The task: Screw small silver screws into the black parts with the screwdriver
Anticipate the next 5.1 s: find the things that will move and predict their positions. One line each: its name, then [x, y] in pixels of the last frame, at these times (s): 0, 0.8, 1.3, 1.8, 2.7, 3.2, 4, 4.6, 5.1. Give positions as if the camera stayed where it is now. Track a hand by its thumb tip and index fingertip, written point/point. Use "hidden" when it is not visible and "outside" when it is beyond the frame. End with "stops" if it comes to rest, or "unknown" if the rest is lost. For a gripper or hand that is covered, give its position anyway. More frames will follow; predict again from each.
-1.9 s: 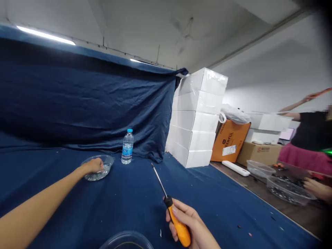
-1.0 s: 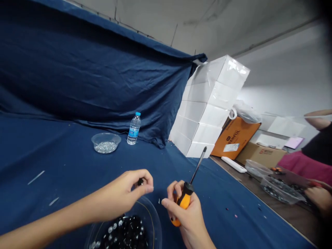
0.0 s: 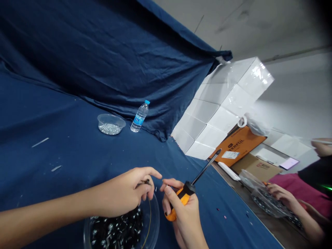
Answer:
orange and black screwdriver: [190, 187] [189, 189] [193, 193] [192, 192] [186, 188] [182, 186] [153, 182] [152, 184] [151, 185]
small black plastic part: [146, 182] [151, 189] [155, 194] [156, 197] [156, 204] [152, 197] [103, 176] stops
small silver screw: hidden [164, 191] [160, 196] [159, 195] [158, 199] [155, 189] [105, 175] stops
left hand: [153, 186]/[162, 181] [159, 185]/[162, 184] [162, 189]/[163, 189] [162, 194]/[162, 192] [159, 206]/[159, 201] [152, 203]/[152, 196] [103, 179]/[105, 177] [103, 185]/[105, 179] [106, 182]/[106, 176]
right hand: [165, 184]/[163, 182] [166, 190]/[166, 194] [159, 198]/[161, 199] [157, 197]/[160, 200] [155, 201]/[163, 199] [156, 195]/[158, 191] [162, 186]/[157, 178] stops

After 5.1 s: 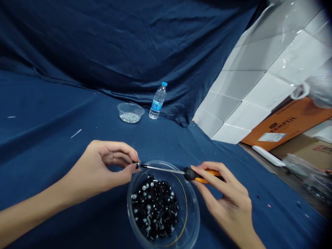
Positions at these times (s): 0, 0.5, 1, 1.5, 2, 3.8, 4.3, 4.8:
orange and black screwdriver: [185, 173] [185, 173] [184, 173] [180, 170] [178, 169] [174, 167] [179, 165] [177, 165]
small black plastic part: [137, 165] [137, 167] [136, 166] [134, 161] [134, 152] stops
small silver screw: [140, 165] [139, 165] [139, 165] [137, 160] [136, 152] stops
left hand: [139, 170]/[138, 164] [137, 173]/[139, 166] [138, 171]/[137, 166] [135, 164]/[138, 161] [136, 156]/[137, 149] [133, 153]/[132, 145] [135, 154]/[136, 147] [134, 153]/[137, 146]
right hand: [197, 177]/[190, 167] [197, 176]/[191, 167] [196, 178]/[190, 168] [192, 178]/[189, 169] [193, 180]/[198, 173] [196, 176]/[194, 166] [195, 177]/[200, 162] [203, 168]/[194, 167]

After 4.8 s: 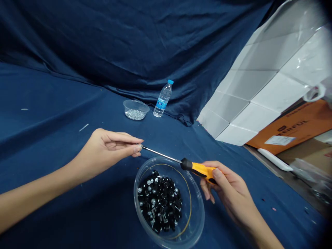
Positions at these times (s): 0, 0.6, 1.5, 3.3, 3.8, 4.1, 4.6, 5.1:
orange and black screwdriver: [183, 163] [181, 162] [180, 163] [187, 171] [188, 173] [183, 167] [181, 166] [180, 165]
right hand: [210, 166]/[200, 165] [204, 172]/[203, 167] [203, 173]/[201, 164] [200, 198]/[203, 175] [210, 182]/[204, 176] [206, 186]/[205, 172] [206, 170]/[197, 171] [198, 179]/[197, 169]

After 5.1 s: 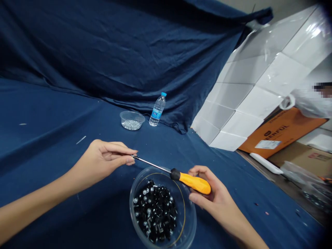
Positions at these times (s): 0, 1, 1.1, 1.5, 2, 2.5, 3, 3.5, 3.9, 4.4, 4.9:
orange and black screwdriver: [173, 173] [172, 172] [173, 173] [176, 175] [176, 178] [177, 182] [177, 184] [177, 184] [177, 184] [180, 181] [180, 178]
left hand: [135, 160]/[140, 152] [138, 157]/[136, 149] [138, 158]/[136, 151] [137, 162]/[136, 157] [137, 162]/[135, 158] [137, 161]/[134, 158] [135, 161]/[133, 158] [135, 161]/[132, 159] [136, 161]/[133, 158] [140, 164]/[136, 161] [142, 164]/[140, 162]
right hand: [189, 185]/[189, 176] [187, 185]/[187, 174] [187, 186]/[188, 174] [189, 186]/[186, 180] [188, 187]/[187, 182] [191, 188]/[186, 188] [190, 194]/[184, 193] [188, 200]/[183, 189] [189, 195]/[182, 193] [191, 197]/[188, 183] [193, 195]/[192, 177]

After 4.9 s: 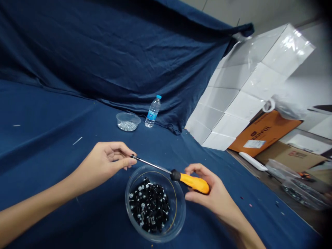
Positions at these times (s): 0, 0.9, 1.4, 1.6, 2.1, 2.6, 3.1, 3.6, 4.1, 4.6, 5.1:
orange and black screwdriver: [173, 174] [171, 174] [173, 174] [173, 177] [172, 179] [175, 180] [176, 178] [174, 175] [174, 179] stops
small black plastic part: [132, 156] [131, 157] [131, 158] [132, 158] [130, 160] [132, 165] [134, 166] [133, 162] [132, 161] [135, 165] [134, 165]
small silver screw: [134, 157] [132, 157] [133, 159] [134, 159] [132, 161] [134, 165] [137, 166] [135, 162] [135, 162] [138, 165] [136, 166]
left hand: [138, 162]/[135, 160] [137, 162]/[135, 159] [137, 162]/[133, 161] [137, 163]/[132, 161] [137, 164]/[130, 163] [138, 168]/[132, 167] [137, 168]/[134, 170] [136, 165]/[133, 165] [137, 165]/[137, 163] [138, 166]/[139, 166] [137, 165]/[138, 168]
right hand: [183, 188]/[183, 173] [182, 189]/[183, 175] [183, 186]/[184, 178] [185, 183]/[180, 181] [182, 189]/[178, 184] [186, 184]/[182, 185] [184, 185]/[182, 182] [182, 186]/[182, 176] [182, 195]/[182, 177] [188, 186]/[183, 180] [183, 192]/[181, 182]

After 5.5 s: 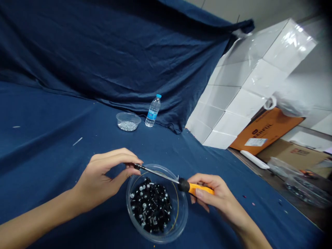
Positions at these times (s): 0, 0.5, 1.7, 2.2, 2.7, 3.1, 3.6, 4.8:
orange and black screwdriver: [180, 183] [177, 178] [175, 177] [177, 175] [174, 179] [176, 179] [177, 185] [174, 175]
small black plastic part: [136, 166] [134, 164] [134, 166] [135, 165] [135, 163] [137, 170] [139, 168] [137, 158]
left hand: [138, 166]/[142, 168] [137, 165]/[136, 166] [138, 170]/[133, 167] [139, 170]/[135, 165] [139, 168]/[137, 162] [140, 173]/[136, 172] [141, 170]/[138, 166] [141, 162]/[138, 156]
right hand: [191, 190]/[184, 188] [185, 190]/[186, 180] [190, 186]/[187, 177] [191, 187]/[191, 175] [189, 203]/[186, 178] [190, 192]/[187, 180] [193, 200]/[182, 185] [183, 189]/[182, 176]

